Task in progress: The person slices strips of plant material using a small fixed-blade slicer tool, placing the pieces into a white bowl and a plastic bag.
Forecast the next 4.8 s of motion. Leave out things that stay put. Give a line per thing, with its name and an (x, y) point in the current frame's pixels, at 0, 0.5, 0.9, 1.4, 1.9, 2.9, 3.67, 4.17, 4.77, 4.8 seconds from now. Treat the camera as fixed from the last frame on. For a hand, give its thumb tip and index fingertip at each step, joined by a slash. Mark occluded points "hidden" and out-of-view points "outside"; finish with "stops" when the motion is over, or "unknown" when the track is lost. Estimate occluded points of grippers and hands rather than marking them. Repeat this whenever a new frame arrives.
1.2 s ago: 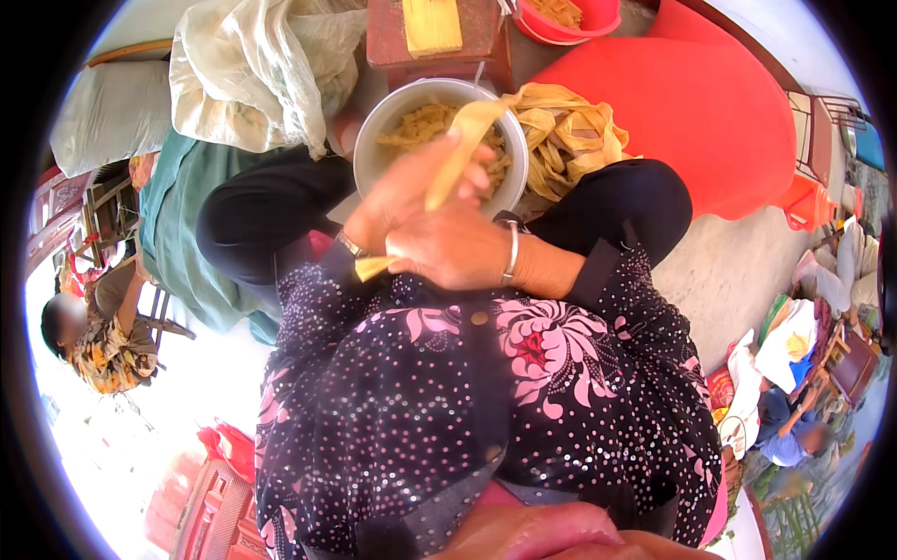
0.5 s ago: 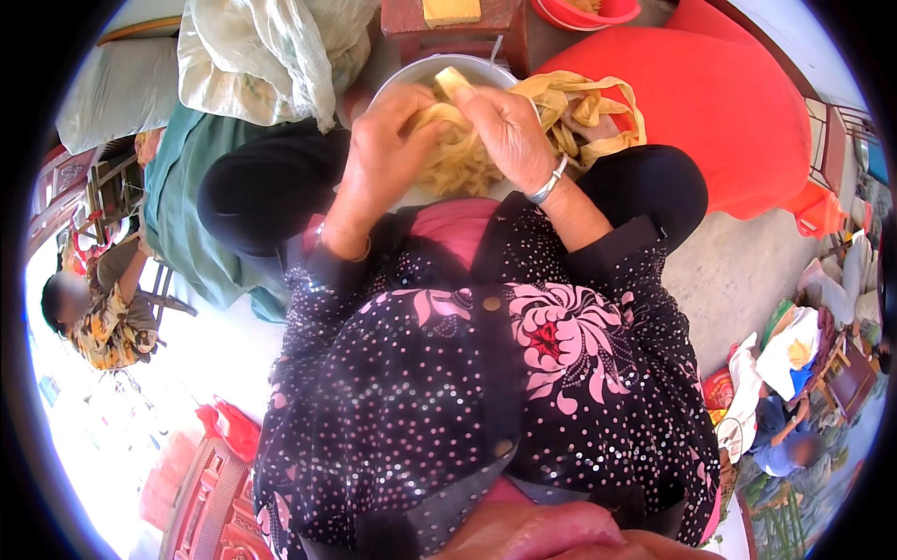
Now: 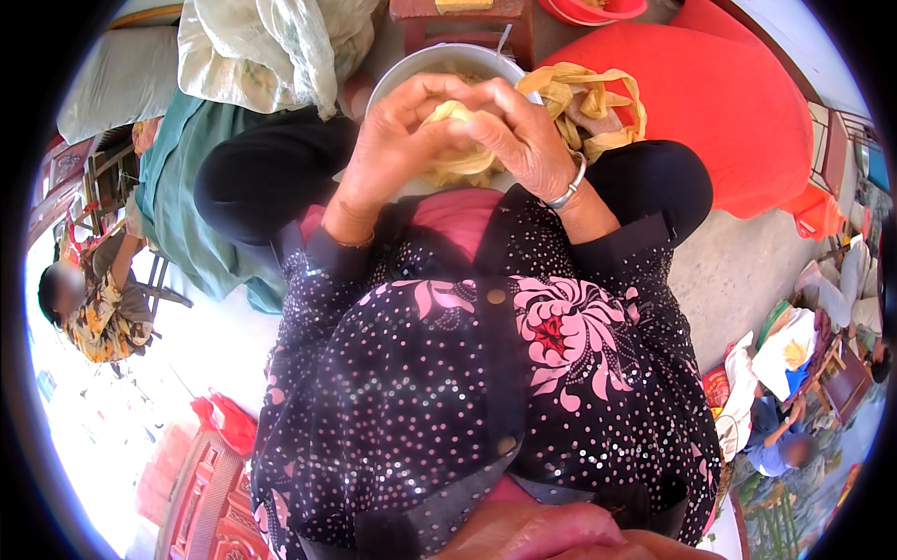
long yellow strip of plant material: (455, 129) (476, 128) (484, 118) (483, 145) (469, 103) outside (499, 138) (495, 121) (457, 129) (452, 126)
left hand: (465, 119)/(469, 93) (467, 116)/(480, 78) (475, 88)/(494, 86) (452, 87)/(514, 117) (383, 60)/(447, 69) outside (473, 124)/(492, 148) (471, 111)/(489, 115) (468, 127)/(461, 112) (466, 125)/(460, 109)
right hand: (471, 119)/(471, 113) (499, 98)/(483, 134) (501, 85)/(495, 91) (543, 90)/(504, 111) (538, 123)/(544, 139) outside (415, 218)/(420, 206) (506, 100)/(496, 87) (482, 119)/(471, 127) (483, 122)/(474, 127)

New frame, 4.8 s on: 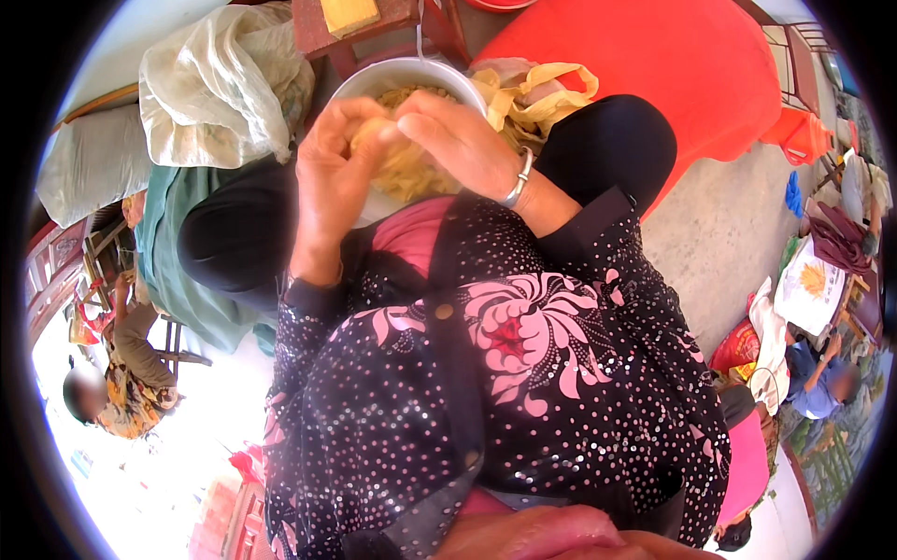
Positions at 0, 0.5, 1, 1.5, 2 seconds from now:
long yellow strip of plant material: (378, 134) (412, 138) (420, 137) (422, 130) (412, 110)
left hand: (390, 130)/(383, 117) (392, 136)/(411, 89) (397, 101)/(423, 94) (363, 93)/(430, 95) (365, 95)/(404, 99)
right hand: (401, 121)/(404, 130) (433, 100)/(412, 137) (424, 100)/(420, 100) (465, 89)/(462, 105) (459, 120)/(467, 124)

